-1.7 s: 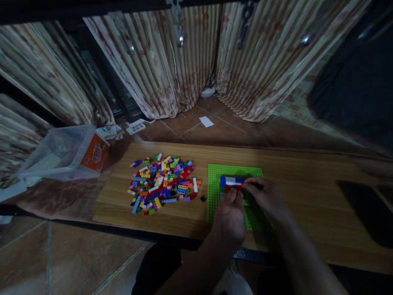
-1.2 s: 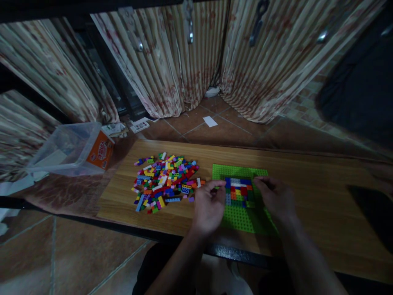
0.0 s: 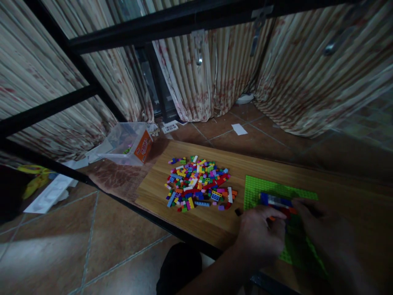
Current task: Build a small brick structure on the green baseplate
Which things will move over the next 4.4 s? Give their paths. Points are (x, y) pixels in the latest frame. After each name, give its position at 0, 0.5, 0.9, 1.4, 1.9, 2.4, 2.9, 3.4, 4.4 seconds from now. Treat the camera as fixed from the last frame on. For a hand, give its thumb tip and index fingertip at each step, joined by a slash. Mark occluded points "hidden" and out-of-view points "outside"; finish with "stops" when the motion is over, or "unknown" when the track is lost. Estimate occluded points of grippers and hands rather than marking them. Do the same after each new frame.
long white brick: (193, 183) (193, 183) (193, 183) (211, 185) (234, 189) (264, 193) (259, 196) (253, 198) (258, 196)
long red brick: hidden hidden hidden hidden hidden (263, 195) (262, 192) (251, 198) (254, 200)
left hand: (283, 220)/(290, 220) (282, 219)/(288, 218) (223, 183)/(227, 175) (221, 181)/(219, 177) (220, 181)/(221, 179) (269, 201)/(264, 198) (269, 197)/(265, 195) (254, 187)/(254, 196) (255, 189)/(253, 201)
right hand: (294, 202)/(293, 204) (294, 201)/(292, 204) (292, 201)/(290, 203) (293, 200)/(290, 202) (298, 197)/(292, 199) (268, 198)/(259, 192) (261, 202)/(257, 194) (254, 208)/(250, 190) (254, 205)/(253, 190)

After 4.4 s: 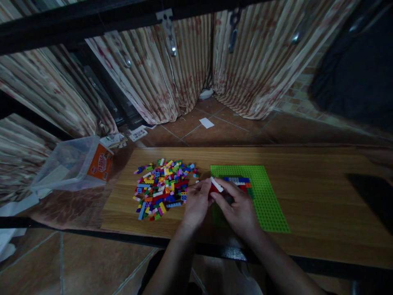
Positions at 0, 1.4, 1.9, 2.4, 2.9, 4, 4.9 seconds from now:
long white brick: (217, 184) (205, 193) (200, 197) stops
long red brick: (214, 188) (206, 189) (222, 180) (255, 169) (245, 177) (242, 188) (234, 190)
left hand: (212, 179)/(214, 190) (188, 184)/(187, 176) (181, 189)/(187, 175) (207, 187)/(213, 180) (219, 192)/(224, 184) (236, 197)/(242, 186) (223, 191)/(225, 182)
right hand: (215, 194)/(212, 180) (213, 194)/(207, 187) (229, 183)/(225, 179) (258, 174)/(257, 170) (250, 181)/(248, 177) (243, 202)/(243, 200) (239, 198)/(242, 202)

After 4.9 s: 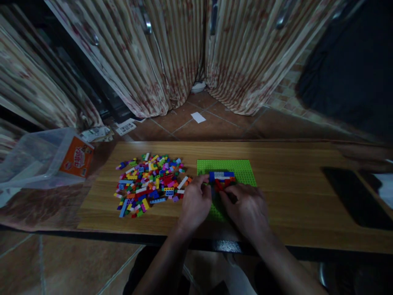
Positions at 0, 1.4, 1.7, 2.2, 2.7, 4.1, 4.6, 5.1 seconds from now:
small light blue brick: hidden hidden hidden hidden hidden hidden (194, 174) (223, 173)
left hand: (207, 186)/(211, 177) (214, 196)/(216, 180) (213, 194)/(217, 179) (204, 193)/(211, 176) (165, 174)/(169, 165) (127, 173)/(127, 169) (146, 173)/(148, 170) (168, 174)/(170, 169)
right hand: (223, 193)/(226, 196) (220, 192)/(220, 198) (222, 192)/(219, 197) (227, 181)/(226, 187) (213, 186)/(211, 186) (169, 199)/(168, 194) (191, 177)/(194, 170) (220, 176)/(222, 169)

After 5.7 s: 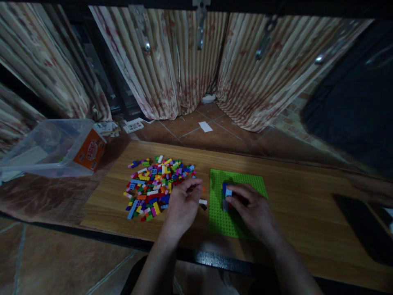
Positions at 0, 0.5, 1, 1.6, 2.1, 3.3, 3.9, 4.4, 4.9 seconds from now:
left hand: (203, 186)/(205, 183) (204, 187)/(207, 184) (218, 201)/(220, 187) (222, 205)/(221, 186) (223, 206)/(221, 187) (222, 199)/(227, 192) (222, 198)/(227, 194) (221, 197)/(226, 193) (221, 199)/(225, 187)
right hand: (229, 197)/(226, 189) (227, 200)/(225, 191) (235, 193)/(232, 191) (232, 195)/(230, 193) (232, 195)/(230, 192) (233, 198)/(229, 192) (232, 197)/(228, 192) (234, 195)/(231, 191) (241, 187)/(238, 184)

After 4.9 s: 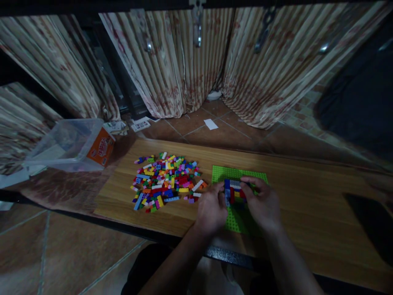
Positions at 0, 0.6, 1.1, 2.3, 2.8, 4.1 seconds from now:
small red brick: hidden hidden hidden (207, 178) (231, 188) (227, 200)
left hand: (222, 194)/(226, 183) (225, 195)/(226, 183) (226, 198)/(226, 184) (208, 184)/(210, 177) (232, 190)/(234, 193) (224, 203)/(229, 201)
right hand: (243, 183)/(240, 181) (233, 186)/(233, 184) (230, 187)/(229, 186) (263, 176)/(261, 175) (231, 194)/(227, 186) (231, 199)/(223, 197)

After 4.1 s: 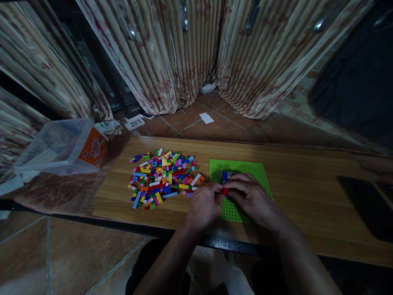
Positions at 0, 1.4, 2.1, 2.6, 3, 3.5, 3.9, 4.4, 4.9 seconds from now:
small red brick: (225, 192) (176, 165) hidden hidden hidden hidden hidden hidden hidden
yellow brick: (184, 187) (184, 187) (184, 187) (184, 187) (184, 188) (190, 178) (209, 188) (200, 186) (192, 185)
left hand: (223, 195)/(227, 193) (179, 167)/(178, 171) (178, 181)/(185, 178) (176, 180)/(182, 176) (179, 189)/(186, 184) (186, 182)/(189, 181) (209, 193)/(210, 190) (195, 185)/(201, 184) (155, 172)/(161, 167)
right hand: (229, 190)/(221, 189) (205, 192)/(201, 191) (205, 186)/(201, 187) (205, 196)/(207, 195) (203, 194)/(205, 194) (187, 211)/(185, 213) (188, 228)/(182, 232) (190, 218)/(186, 223) (188, 221)/(183, 220)

